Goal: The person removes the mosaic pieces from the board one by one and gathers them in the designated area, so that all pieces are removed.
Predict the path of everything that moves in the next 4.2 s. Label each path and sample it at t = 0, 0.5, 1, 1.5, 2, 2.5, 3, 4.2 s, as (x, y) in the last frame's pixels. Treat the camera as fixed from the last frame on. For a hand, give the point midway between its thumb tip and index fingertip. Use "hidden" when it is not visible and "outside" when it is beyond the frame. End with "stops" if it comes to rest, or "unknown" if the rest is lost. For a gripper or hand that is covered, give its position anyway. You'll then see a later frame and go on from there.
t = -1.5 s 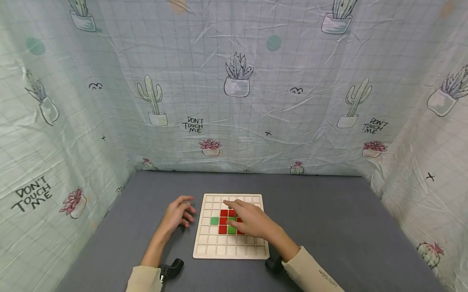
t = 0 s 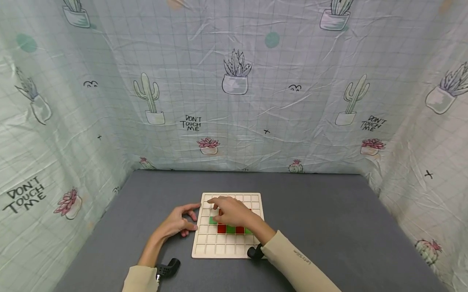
green square mosaic tile: (213, 221) (213, 221) (213, 220) (213, 220) (213, 220) (213, 220) (215, 218) (261, 202)
right hand: (208, 211) (208, 220) (210, 223) (210, 222) (210, 222) (211, 216) (212, 214) (259, 199)

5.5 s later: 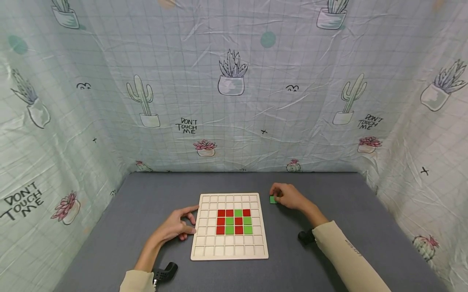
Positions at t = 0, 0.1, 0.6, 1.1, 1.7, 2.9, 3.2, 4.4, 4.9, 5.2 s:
right hand: (272, 198) (272, 199) (271, 200) (270, 200) (271, 200) (253, 198) (241, 200) (219, 213) stops

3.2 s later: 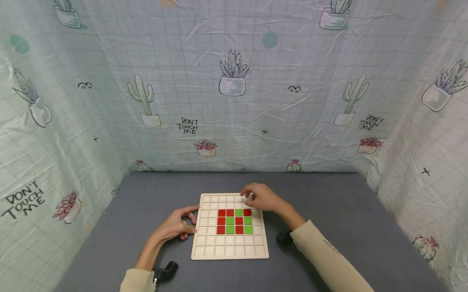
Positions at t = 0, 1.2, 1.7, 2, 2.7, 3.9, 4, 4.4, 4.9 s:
red square mosaic tile: (222, 213) (222, 213) (221, 213) (220, 213) (221, 213) (246, 200) (250, 199) (261, 196) (272, 196)
right hand: (242, 200) (219, 213) (219, 214) (219, 213) (218, 210) (245, 197) (248, 197) (260, 193) (271, 193)

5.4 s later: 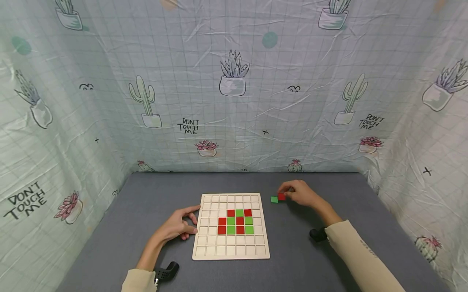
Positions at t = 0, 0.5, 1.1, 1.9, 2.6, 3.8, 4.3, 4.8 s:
right hand: (280, 194) (285, 196) (284, 201) (284, 200) (284, 200) (263, 196) (243, 199) (229, 206)

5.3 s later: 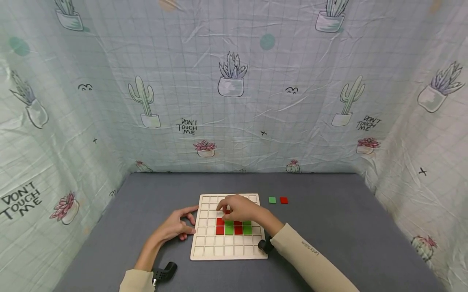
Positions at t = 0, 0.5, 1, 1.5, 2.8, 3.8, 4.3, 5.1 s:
red square mosaic tile: (220, 221) (220, 221) (220, 221) (219, 222) (220, 221) (245, 204) (262, 200) (283, 196)
right hand: (218, 216) (217, 221) (217, 223) (217, 223) (218, 219) (242, 203) (261, 197) (283, 194)

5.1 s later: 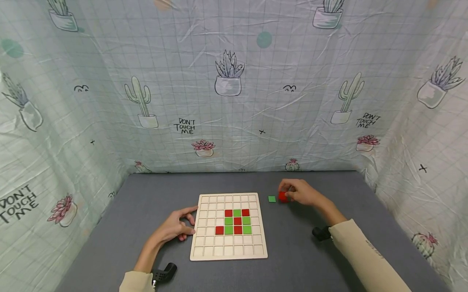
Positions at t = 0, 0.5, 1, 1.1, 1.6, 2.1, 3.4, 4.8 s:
red square mosaic tile: (282, 195) (293, 195) (295, 198) (295, 198) (295, 199) (295, 199) (295, 200) hidden
right hand: (282, 194) (292, 194) (294, 196) (294, 196) (294, 199) (293, 200) (293, 200) (259, 199)

